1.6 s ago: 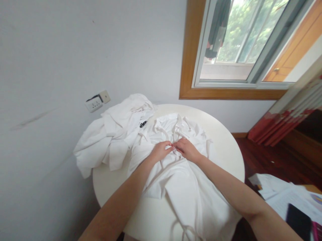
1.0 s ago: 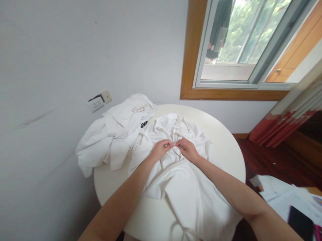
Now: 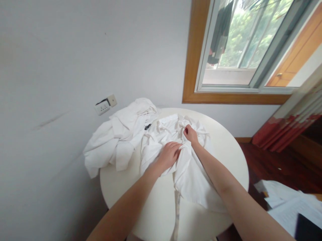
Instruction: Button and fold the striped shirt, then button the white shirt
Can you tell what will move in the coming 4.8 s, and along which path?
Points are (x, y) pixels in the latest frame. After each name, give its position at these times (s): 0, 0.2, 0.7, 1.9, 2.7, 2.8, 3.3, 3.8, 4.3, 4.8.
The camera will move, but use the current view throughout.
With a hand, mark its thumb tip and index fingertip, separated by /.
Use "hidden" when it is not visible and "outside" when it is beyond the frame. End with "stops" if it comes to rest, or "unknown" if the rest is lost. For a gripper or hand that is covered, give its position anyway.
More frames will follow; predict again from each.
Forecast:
left hand: (180, 151)/(185, 147) (178, 154)/(186, 152) (170, 151)/(170, 158) (175, 144)/(180, 141) (176, 146)/(177, 145) (175, 147)/(177, 145) (177, 148)/(177, 148) (177, 147)/(175, 148) (172, 141)/(172, 146) (174, 151)/(180, 150)
right hand: (185, 131)/(185, 130) (185, 131)/(184, 130) (184, 130)/(183, 129) (180, 143)/(177, 145) (180, 143)/(180, 147) (181, 144)/(180, 145) (179, 151)/(175, 147) (180, 150)/(178, 149) (182, 147)/(179, 148) (190, 141)/(187, 141)

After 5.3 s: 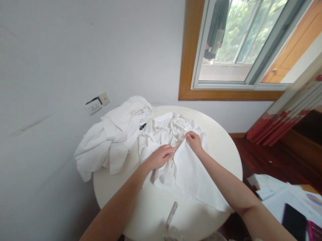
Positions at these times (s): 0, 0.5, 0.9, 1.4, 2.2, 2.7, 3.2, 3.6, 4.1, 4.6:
left hand: (173, 154)/(179, 151) (178, 154)/(178, 153) (173, 150)/(173, 151) (174, 153)/(172, 158) (172, 148)/(172, 154) stops
right hand: (189, 137)/(185, 137) (187, 142)/(181, 140) (178, 154)/(171, 150) (172, 156)/(173, 154) stops

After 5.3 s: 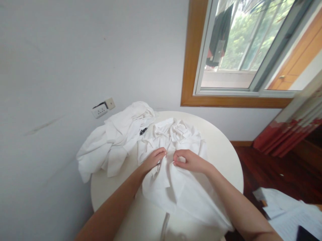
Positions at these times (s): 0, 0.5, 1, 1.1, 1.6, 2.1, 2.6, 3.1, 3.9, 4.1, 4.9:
white button-up shirt: (179, 171) (182, 170) (176, 174) (178, 178) (153, 173) (74, 109) (114, 136) (112, 137) (112, 138) (107, 138) (107, 138)
left hand: (167, 154)/(166, 158) (162, 152)/(152, 141) (174, 143)/(166, 137) (174, 146)/(167, 138) (159, 142)/(156, 129) (95, 84)/(83, 63) (125, 125)/(109, 112) (125, 124)/(110, 113) (125, 121)/(115, 109) (161, 147)/(159, 135) unknown
right hand: (174, 164)/(175, 164) (191, 150)/(194, 136) (172, 152)/(168, 152) (172, 155)/(166, 155) (193, 154)/(184, 145) (201, 141)/(196, 140) (198, 143)/(194, 143) (198, 143)/(194, 143) (195, 145)/(192, 142) (187, 155)/(188, 145) (186, 156)/(188, 146)

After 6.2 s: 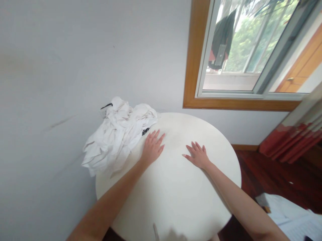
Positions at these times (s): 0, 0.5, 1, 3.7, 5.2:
white button-up shirt: (112, 135) (117, 134) (107, 127) (170, 168) (166, 166)
left hand: (163, 144)/(164, 134) (129, 117)/(108, 108) (105, 100)/(100, 98) (149, 149)/(148, 151) unknown

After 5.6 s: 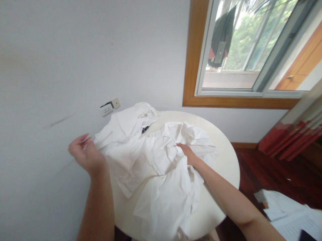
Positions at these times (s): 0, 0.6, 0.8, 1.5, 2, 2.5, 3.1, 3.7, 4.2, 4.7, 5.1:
white button-up shirt: (165, 164) (170, 167) (170, 166) (174, 164) stops
left hand: (100, 138)/(101, 132) (174, 144)/(176, 141) (173, 144)/(175, 138) (174, 148)/(178, 145) stops
right hand: (177, 160)/(174, 147) (176, 156)/(173, 154) (176, 157)/(175, 159) (201, 135)/(199, 130) (226, 127)/(223, 132) (217, 137)/(220, 136) (224, 137)/(226, 129) (204, 132)/(202, 130) (224, 126)/(224, 122) (198, 133)/(199, 133) (203, 128)/(202, 126)

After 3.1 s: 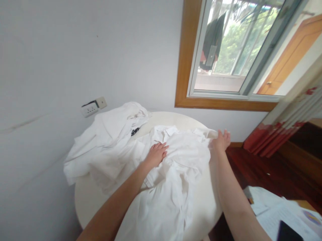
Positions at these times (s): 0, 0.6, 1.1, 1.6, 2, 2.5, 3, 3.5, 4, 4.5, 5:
left hand: (166, 152)/(169, 147) (166, 152)/(169, 147) (166, 152)/(169, 147) (167, 152)/(169, 148) (167, 153)/(171, 148) (167, 151)/(170, 147) (160, 144)/(160, 142) (165, 139)/(167, 135) (162, 140)/(166, 136) (164, 145)/(163, 140) (164, 145)/(164, 138)
right hand: (216, 139)/(218, 131) (197, 134)/(195, 132) (215, 128)/(216, 124) (191, 135)/(191, 135) (196, 130)/(195, 128) (177, 139)/(180, 134) (177, 141)/(175, 138) (170, 145)/(170, 144) (173, 143)/(171, 143) (173, 147)/(174, 146) (181, 139)/(180, 142)

